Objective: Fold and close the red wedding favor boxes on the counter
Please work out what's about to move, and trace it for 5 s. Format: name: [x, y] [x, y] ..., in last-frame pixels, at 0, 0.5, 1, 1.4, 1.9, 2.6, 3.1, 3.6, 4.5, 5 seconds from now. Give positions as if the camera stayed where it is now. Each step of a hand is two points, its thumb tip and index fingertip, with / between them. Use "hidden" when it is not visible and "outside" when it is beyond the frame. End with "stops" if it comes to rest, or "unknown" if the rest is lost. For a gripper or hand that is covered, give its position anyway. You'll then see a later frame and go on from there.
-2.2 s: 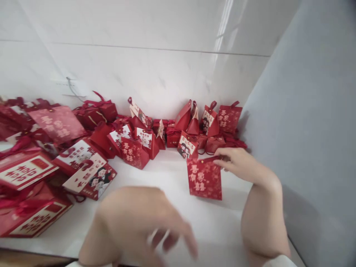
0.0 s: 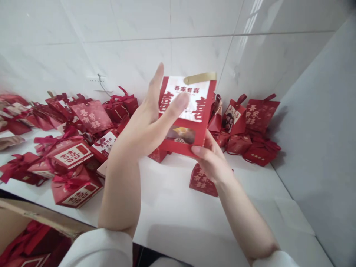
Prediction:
red floral favor box with gold characters: [204, 180] [204, 180] [204, 180] [204, 180] [204, 180] [204, 180] [204, 180] [204, 180] [204, 180] [210, 174]
red bride-and-groom favor box with window and gold ribbon: [184, 115] [220, 106] [217, 104] [187, 125] [181, 132] [183, 142] [185, 142] [185, 149] [68, 100] hidden
right hand: [191, 146]/[191, 124] [246, 144]/[217, 118] [231, 140]/[221, 112] [206, 141]/[203, 125] [204, 141]/[194, 131] [187, 156]/[190, 137] [188, 156]/[189, 137] [185, 152]/[187, 137] [215, 131]/[211, 120] [216, 169]/[209, 157]

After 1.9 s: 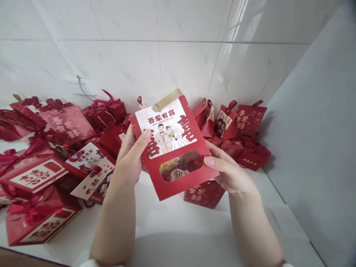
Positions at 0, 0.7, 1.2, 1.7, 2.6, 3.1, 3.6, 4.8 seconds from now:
red floral favor box with gold characters: [204, 194] [204, 194] [204, 194] [204, 194] [204, 194] [208, 191] [205, 187] [207, 186]
red bride-and-groom favor box with window and gold ribbon: [173, 147] [176, 156] [178, 157] [179, 164] [27, 108] hidden hidden hidden
left hand: [150, 127]/[147, 112] [162, 131]/[156, 120] [162, 132]/[160, 122] [177, 137]/[171, 121] [62, 130]/[52, 137] unknown
right hand: [200, 158]/[188, 143] [181, 172]/[183, 149] [182, 173]/[182, 149] [178, 168]/[181, 149] [212, 144]/[206, 130] [213, 183]/[204, 168] [206, 168]/[197, 163] [227, 175]/[216, 178]

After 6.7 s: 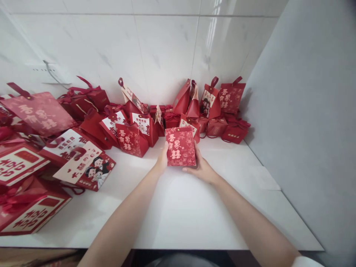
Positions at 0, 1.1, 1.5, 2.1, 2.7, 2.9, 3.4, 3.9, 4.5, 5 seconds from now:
red floral favor box with gold characters: [181, 147] [187, 143] [178, 138] [183, 142] [181, 144] [179, 144] [190, 151] [190, 153] [184, 148] [183, 144]
left hand: [168, 140]/[178, 141] [176, 149]/[179, 143] [172, 147]/[183, 147] [171, 143]/[174, 141] [170, 143]/[171, 142] [169, 143]/[170, 143] [181, 154]/[177, 144] [187, 159]/[186, 149] [172, 144]/[174, 145] [171, 144]/[174, 143]
right hand: [184, 167]/[195, 140] [191, 159]/[194, 144] [194, 157]/[191, 146] [194, 152]/[194, 142] [193, 152]/[191, 144] [192, 153]/[189, 145] [194, 157]/[213, 139] [199, 160]/[196, 154] [210, 142]/[209, 141] [195, 150]/[193, 148]

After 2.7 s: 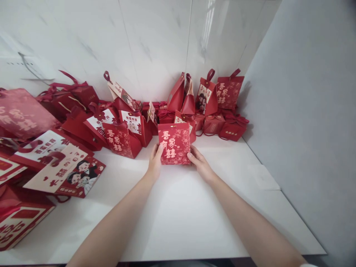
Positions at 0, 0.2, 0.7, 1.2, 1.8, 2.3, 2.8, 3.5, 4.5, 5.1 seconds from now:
red floral favor box with gold characters: [175, 144] [173, 145] [183, 152] [184, 155] [178, 149] [177, 145] [177, 145] [177, 151] [174, 140] [179, 144]
left hand: [162, 144]/[164, 142] [161, 144]/[163, 143] [174, 156]/[169, 145] [181, 161]/[180, 150] [165, 145]/[167, 146] [164, 145]/[167, 143] [164, 145]/[167, 144] [159, 144]/[177, 147] [160, 145]/[167, 143] [165, 145]/[174, 141]
right hand: [187, 153]/[185, 144] [186, 154]/[183, 145] [188, 159]/[208, 139] [193, 162]/[190, 156] [205, 142]/[204, 141] [190, 151]/[188, 148] [190, 151]/[189, 154] [189, 153]/[186, 155] [189, 157]/[187, 146] [191, 160]/[185, 153]

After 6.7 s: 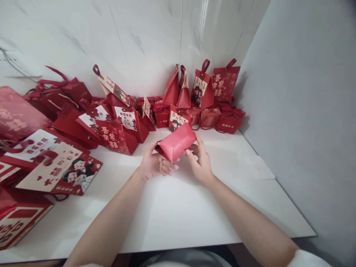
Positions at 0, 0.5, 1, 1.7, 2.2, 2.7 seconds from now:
red floral favor box with gold characters: [176, 143] [169, 138] [169, 144] [182, 156] [182, 155] [177, 160]
left hand: [158, 143]/[176, 161] [166, 146]/[172, 141] [161, 148]/[169, 145] [171, 153]/[172, 145] [173, 152]/[173, 146] [167, 147]/[165, 143]
right hand: [186, 151]/[195, 132] [181, 158]/[185, 140] [178, 162]/[183, 144] [194, 148]/[199, 142] [196, 146]/[203, 140] [199, 149]/[186, 153]

